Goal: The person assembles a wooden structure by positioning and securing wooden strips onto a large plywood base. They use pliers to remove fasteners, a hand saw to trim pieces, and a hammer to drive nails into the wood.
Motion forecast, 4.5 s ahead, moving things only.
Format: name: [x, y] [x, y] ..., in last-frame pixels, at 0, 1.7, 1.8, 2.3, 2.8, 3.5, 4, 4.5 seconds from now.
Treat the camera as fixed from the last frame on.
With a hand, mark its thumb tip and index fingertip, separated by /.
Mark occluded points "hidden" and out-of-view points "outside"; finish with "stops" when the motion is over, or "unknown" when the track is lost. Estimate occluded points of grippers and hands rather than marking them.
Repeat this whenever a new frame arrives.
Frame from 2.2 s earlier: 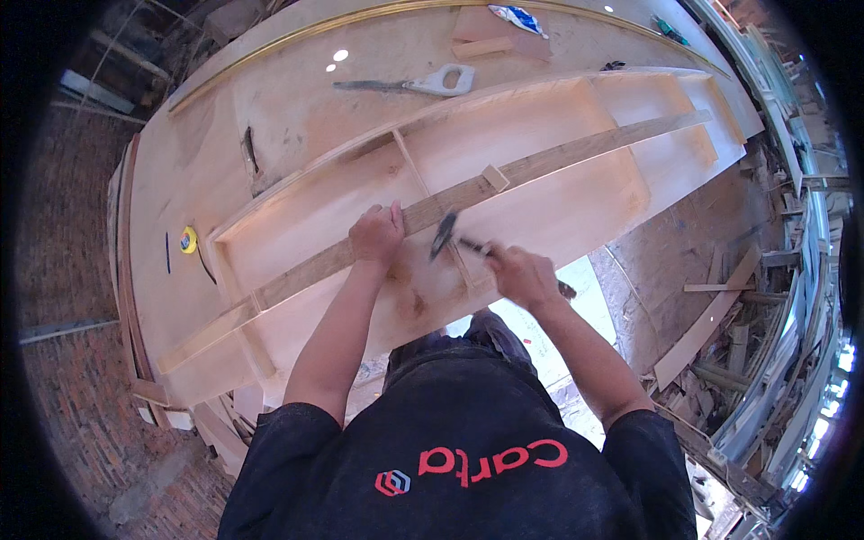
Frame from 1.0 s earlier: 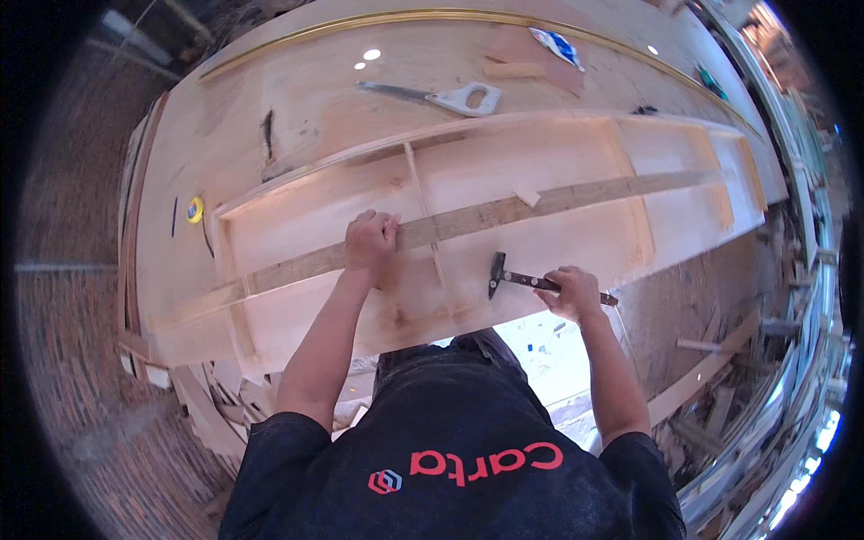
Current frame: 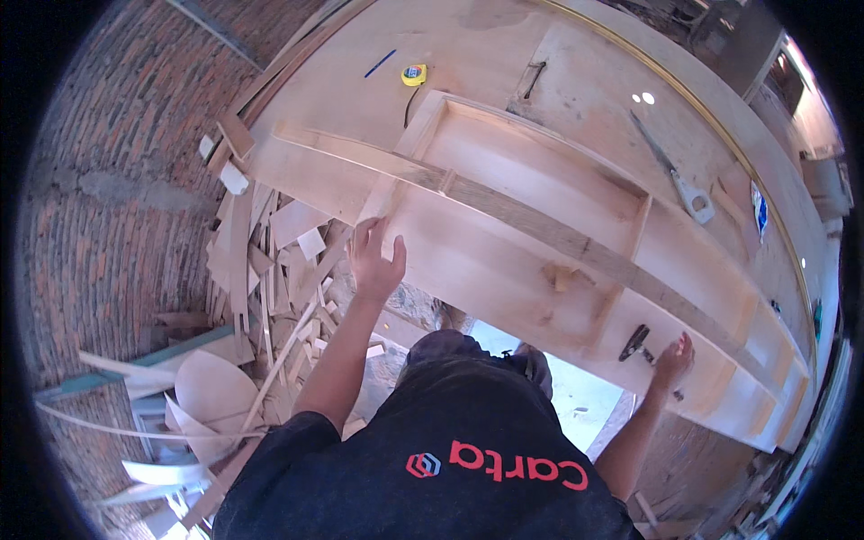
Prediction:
hammer with dark handle: [649, 356] [417, 225] [397, 218] [417, 223] [413, 231] [494, 234] [447, 226] [501, 239]
left hand: [401, 240]/[390, 216] [423, 152]/[410, 165] [428, 150]/[415, 162] [424, 148]/[410, 161] [427, 151]/[414, 165] [433, 153]/[421, 167] stops
right hand: [667, 346]/[678, 334] [409, 257]/[425, 238] [399, 246]/[407, 222] [429, 253]/[443, 231] [431, 252]/[443, 237] [472, 250]/[488, 250] [446, 246]/[462, 239] [473, 251]/[490, 250]

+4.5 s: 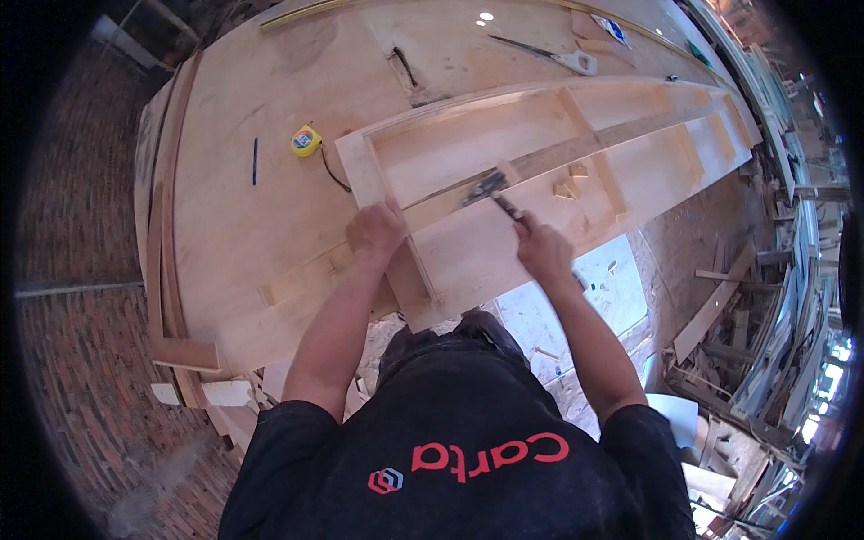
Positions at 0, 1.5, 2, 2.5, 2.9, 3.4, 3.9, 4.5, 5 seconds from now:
hammer with dark handle: [510, 209] [532, 237] [532, 237] [532, 237] [529, 240] [529, 245] [565, 225] [276, 222] [274, 234]
long wooden strip: [549, 158] [524, 171] [524, 171] [525, 170] [563, 149] [579, 138] [558, 153] [553, 141] [552, 141]
small wooden block: [510, 173] [566, 142] [557, 102] [565, 193] hidden hidden hidden hidden hidden
left hand: [395, 198]/[387, 221] [365, 216]/[345, 207] [368, 297]/[345, 288] [328, 284]/[307, 248] [360, 258]/[347, 225] [416, 215]/[409, 184] [471, 212]/[451, 175] [498, 180]/[474, 160] [500, 179]/[474, 160]
right hand: [507, 236]/[513, 224] [559, 153]/[560, 140] [558, 122]/[552, 110] [563, 229]/[565, 210] [532, 255]/[540, 242] [529, 260]/[536, 248] [573, 244]/[571, 245] [340, 185]/[305, 192] [337, 184]/[299, 202]

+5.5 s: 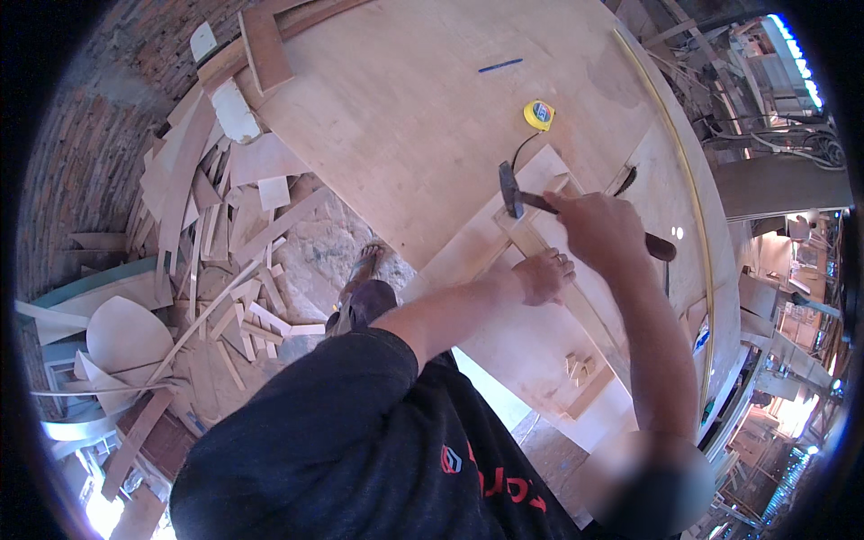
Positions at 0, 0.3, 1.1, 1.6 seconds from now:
hammer with dark handle: [544, 204] [526, 187] [502, 151] [567, 175]
long wooden strip: [593, 324] [596, 323] [603, 340] [602, 340]
right hand: [574, 216]/[553, 194] [559, 199]/[542, 177] [546, 173]/[525, 149] [598, 210]/[593, 191]

